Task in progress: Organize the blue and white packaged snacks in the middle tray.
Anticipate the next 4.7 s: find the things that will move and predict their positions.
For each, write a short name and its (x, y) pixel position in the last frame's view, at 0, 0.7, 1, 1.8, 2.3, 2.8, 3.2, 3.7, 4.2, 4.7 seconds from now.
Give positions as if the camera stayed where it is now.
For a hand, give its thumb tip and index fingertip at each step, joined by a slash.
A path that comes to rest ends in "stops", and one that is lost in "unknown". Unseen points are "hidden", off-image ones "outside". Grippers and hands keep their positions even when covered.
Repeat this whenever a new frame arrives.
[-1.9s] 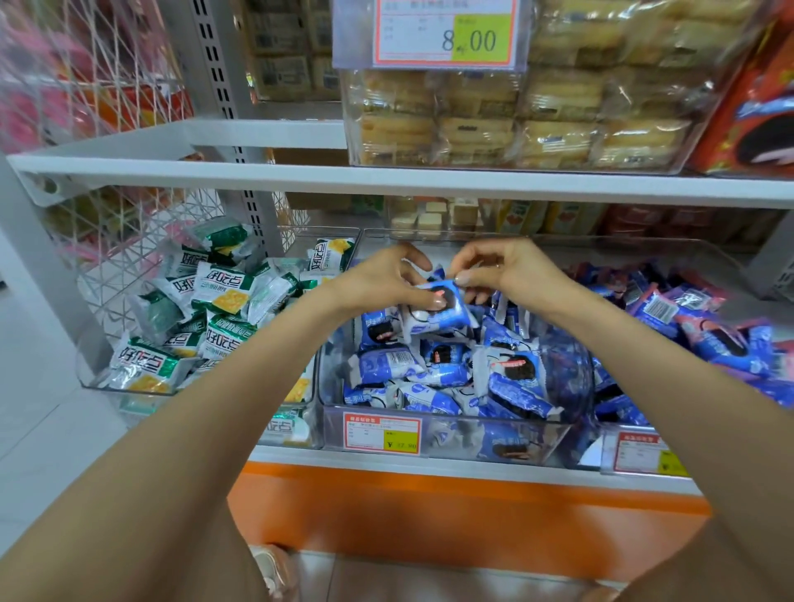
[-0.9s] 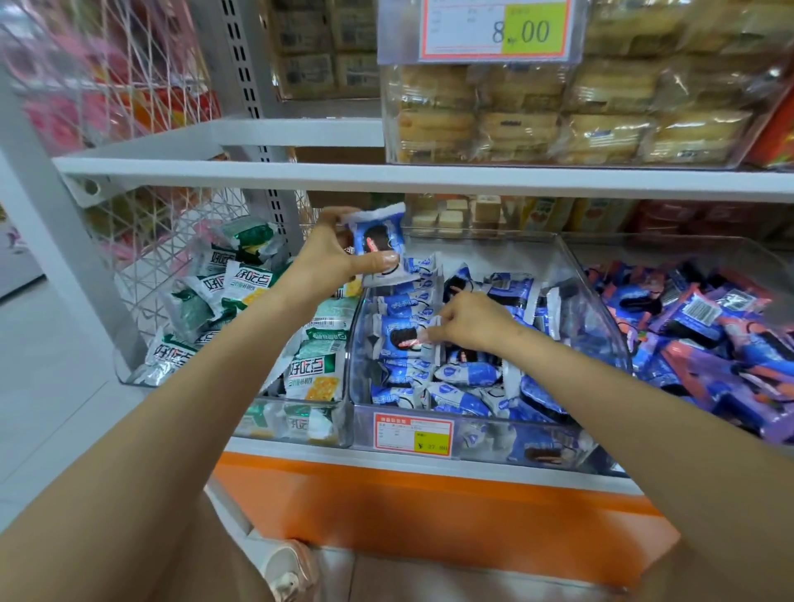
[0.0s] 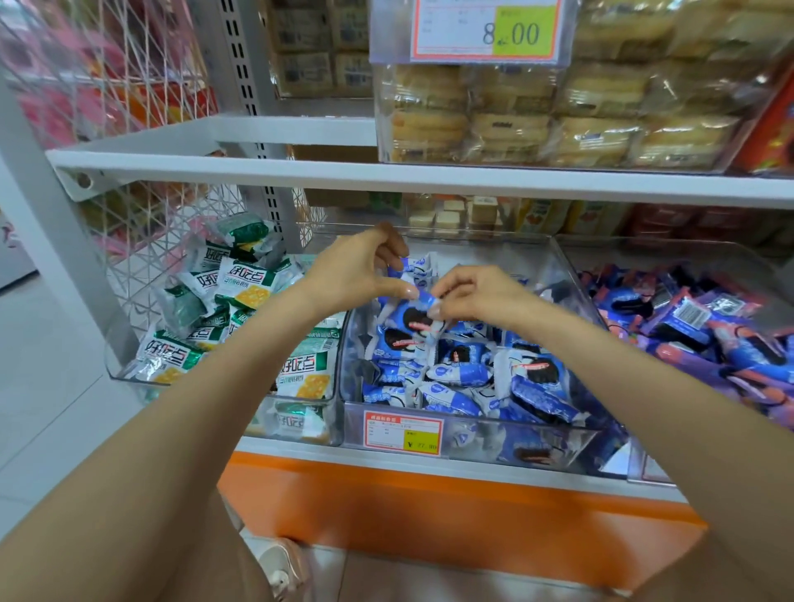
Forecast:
blue and white cookie packet: (409, 326) (410, 349) (411, 351) (398, 359) (398, 359) (398, 359) hidden hidden hidden hidden
blue and white cookie packet: (459, 374) (459, 374) (457, 370) (437, 303) (404, 323) (423, 314) (419, 349) (404, 367) (404, 370) (394, 373)
blue and white cookie packet: (448, 398) (448, 398) (448, 398) (448, 398) (448, 398) (448, 398) (448, 398) (448, 398) (458, 398) (483, 343)
left hand: (422, 297)/(407, 259) (407, 357)/(397, 323) (407, 357)/(393, 322) (415, 257)/(410, 277) (398, 329)/(411, 298) (413, 326)/(413, 287) (427, 345)/(431, 306) (403, 368)/(403, 334) (402, 371)/(401, 341) (404, 359)/(403, 326)
right hand: (427, 318)/(429, 302) (438, 361)/(445, 338) (458, 375)/(458, 354) (452, 305)/(454, 290) (463, 319)/(459, 305) (438, 366)/(437, 348) (421, 344)/(424, 333) (432, 398)/(456, 383) (445, 384)/(459, 381) (485, 317)/(485, 323)

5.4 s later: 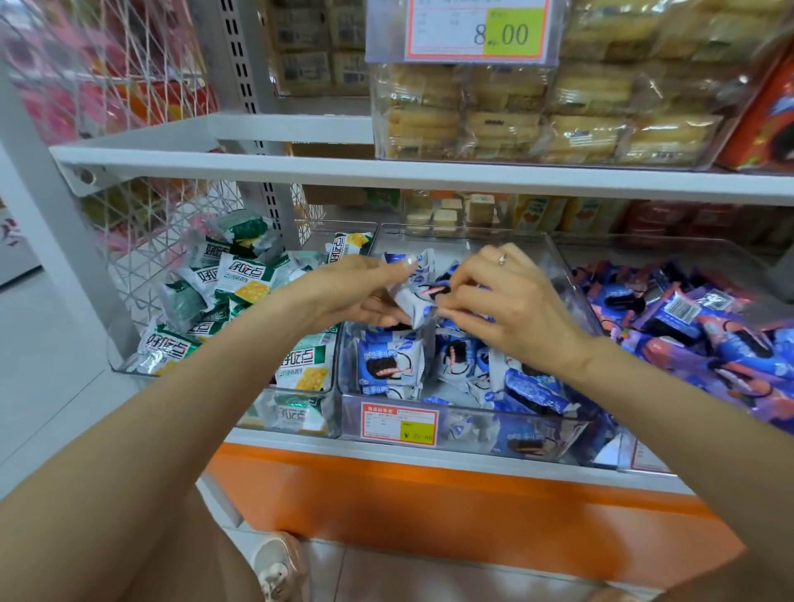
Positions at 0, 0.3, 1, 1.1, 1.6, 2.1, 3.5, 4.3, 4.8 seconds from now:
blue and white cookie packet: (422, 298) (428, 302) (421, 335) (410, 348) (403, 376) (403, 381) (401, 361) stops
blue and white cookie packet: hidden hidden hidden hidden hidden (467, 377) (405, 307) (412, 281) (412, 292)
left hand: (418, 267)/(414, 284) (414, 299)/(418, 280) (425, 339)/(433, 300) (410, 354)/(419, 325) (397, 379)/(396, 351) (390, 386)/(383, 358) (404, 308)/(404, 280) (425, 268)/(427, 273) (412, 300)/(419, 267)
right hand: (437, 298)/(452, 303) (450, 278)/(449, 248) (432, 337)/(433, 312) (441, 349)/(441, 331) (452, 394)/(450, 395) (471, 367)/(481, 369) (496, 307)/(493, 302) (496, 290)/(482, 287) (492, 301)/(480, 292)

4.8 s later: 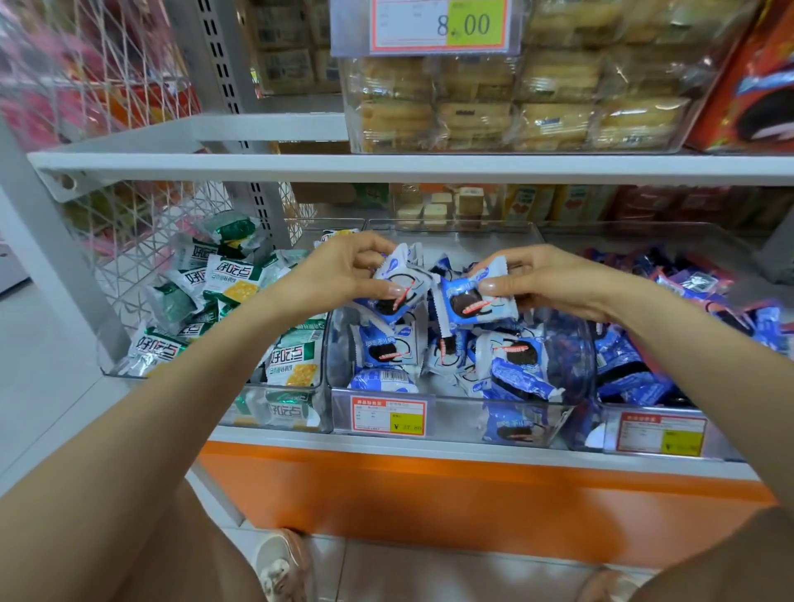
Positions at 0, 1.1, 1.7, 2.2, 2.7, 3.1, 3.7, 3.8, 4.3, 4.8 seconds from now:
blue and white cookie packet: (397, 285) (389, 347) (378, 358) (387, 348) (389, 347) (392, 348) (391, 352) (392, 352) (387, 352) (395, 357)
blue and white cookie packet: (475, 298) (477, 293) (431, 352) (398, 376) (382, 376) (377, 375) (385, 378) (387, 377) (381, 378) (389, 380)
left hand: (396, 293)/(403, 260) (390, 374)/(397, 332) (384, 359)/(388, 325) (386, 350)/(383, 329) (368, 367)/(360, 356) (382, 356)/(382, 335) (386, 373)/(394, 340) (388, 373)/(391, 342) (385, 371)/(397, 324) (395, 378)/(405, 336)
right hand: (476, 291)/(465, 283) (489, 292)/(481, 280) (455, 356)/(441, 332) (422, 394)/(414, 374) (392, 389)/(412, 376) (416, 364)/(409, 357) (409, 359)/(415, 357) (409, 357)/(414, 353) (404, 358)/(405, 361) (408, 355)/(408, 359)

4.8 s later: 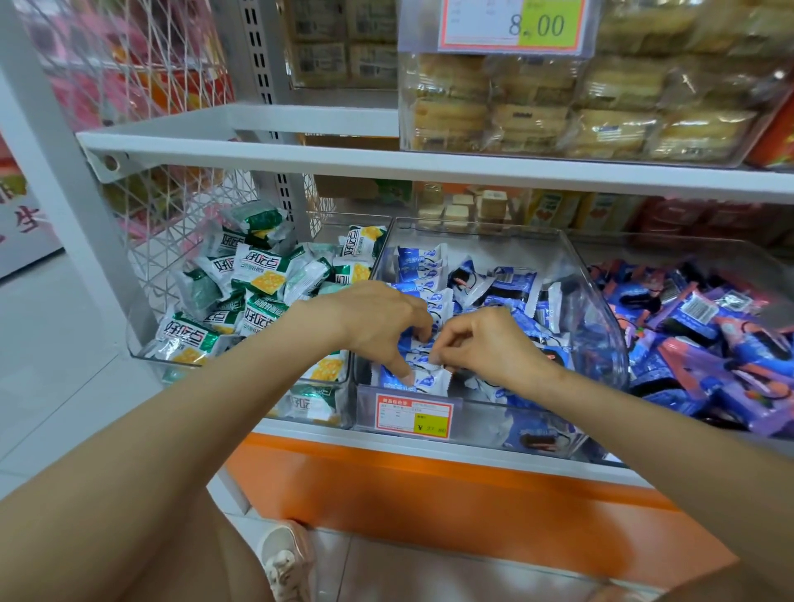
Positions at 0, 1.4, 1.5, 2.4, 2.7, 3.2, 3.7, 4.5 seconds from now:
blue and white cookie packet: (419, 357) (401, 360) (401, 360) (401, 360) (401, 360) (401, 360) (401, 360) hidden
blue and white cookie packet: (536, 361) (536, 361) (536, 361) (536, 361) (536, 361) (536, 361) (544, 363) (551, 338)
left hand: (420, 379)/(430, 336) (393, 284)/(389, 263) (388, 280)/(390, 264) (394, 292)/(429, 292) (398, 294)/(420, 294) (421, 302)/(439, 289) (460, 325)/(465, 308) (470, 357)/(461, 329)
right hand: (433, 356)/(434, 360) (453, 330)/(452, 308) (447, 329)/(447, 309) (439, 283)/(439, 283) (446, 283)/(445, 280) (474, 312)/(473, 312) (516, 367)/(488, 334) (530, 238)/(532, 232)

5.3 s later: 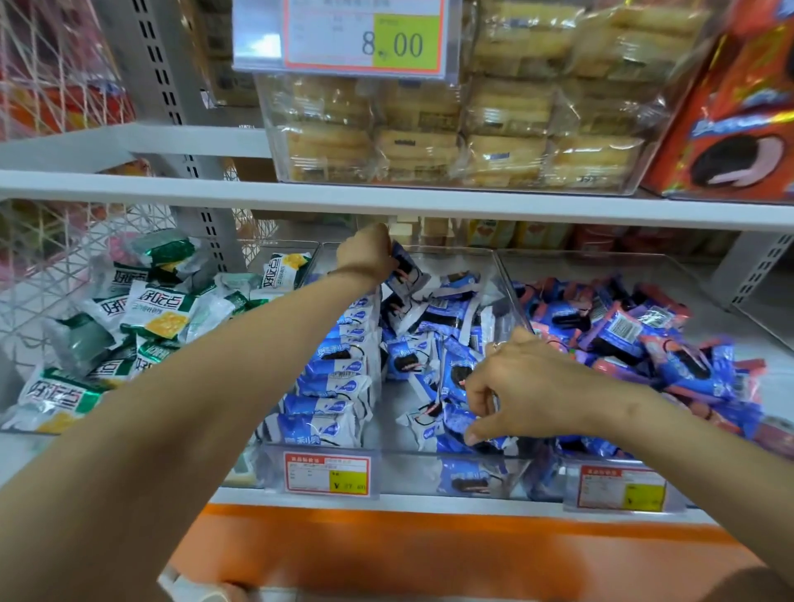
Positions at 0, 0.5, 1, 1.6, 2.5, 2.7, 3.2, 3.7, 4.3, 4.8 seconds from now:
blue and white cookie packet: (469, 423) (448, 316) (343, 305) (344, 311) (338, 315) stops
blue and white cookie packet: hidden (426, 422) (426, 422) (426, 422) (426, 422) (437, 417) (417, 338) (378, 303) (404, 313) (482, 319)
blue and white cookie packet: (471, 478) (471, 478) (471, 478) (471, 478) (471, 478) (471, 478) (471, 478) (454, 466) (407, 462) (407, 462)
left hand: (397, 257)/(381, 248) (440, 322)/(429, 321) (300, 298)/(327, 282) (332, 283)/(341, 279) (428, 398)/(431, 371) (423, 439)/(415, 400) (414, 344)/(407, 311) (374, 321)/(363, 296) (407, 330)/(384, 299) (417, 418)/(416, 406)
right hand: (450, 430)/(474, 407) (447, 306)/(453, 315) (446, 382)/(450, 344) (449, 367)/(448, 342) (464, 302)/(461, 297) (480, 336)/(478, 338) (473, 408)/(450, 402) (474, 428)/(453, 423) (425, 342)/(413, 308) (479, 322)/(476, 292)

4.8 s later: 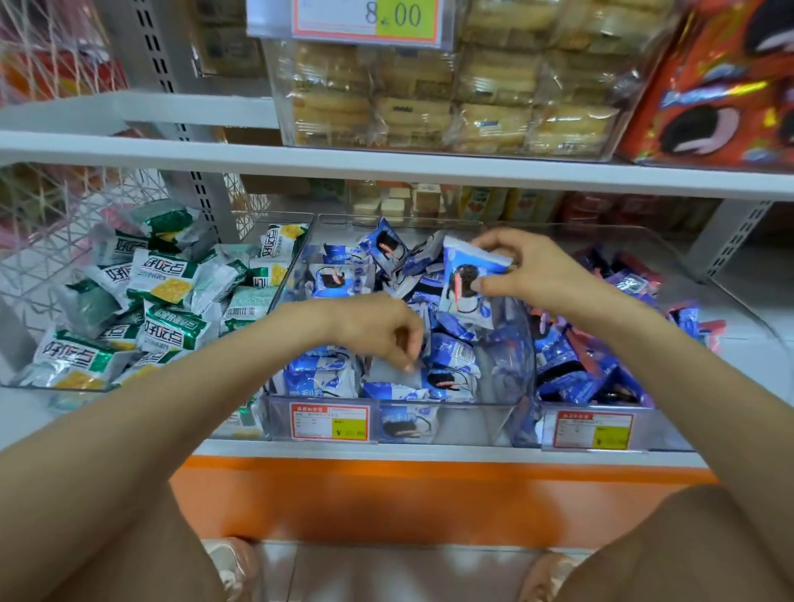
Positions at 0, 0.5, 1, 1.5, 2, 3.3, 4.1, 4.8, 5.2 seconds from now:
blue and white cookie packet: (471, 282) (453, 359) (466, 420) (464, 422) (462, 423) (462, 423) (465, 416) stops
blue and white cookie packet: hidden hidden hidden hidden (452, 347) (493, 300) (475, 282) (462, 367) (443, 364)
left hand: (412, 373)/(411, 363) (374, 392)/(378, 385) (395, 402)/(413, 372) (402, 410)/(417, 378) (424, 353)/(417, 340) (450, 396)/(439, 378) (457, 392)/(464, 382) (403, 328)/(415, 324) (341, 276)/(337, 251)
right hand: (469, 285)/(467, 257) (459, 358)/(437, 342) (468, 388)/(443, 401) (450, 398)/(445, 409) (448, 332)/(439, 320) (497, 283)/(523, 292) (488, 271)/(490, 266) (452, 351)/(445, 345) (459, 381)/(438, 368)

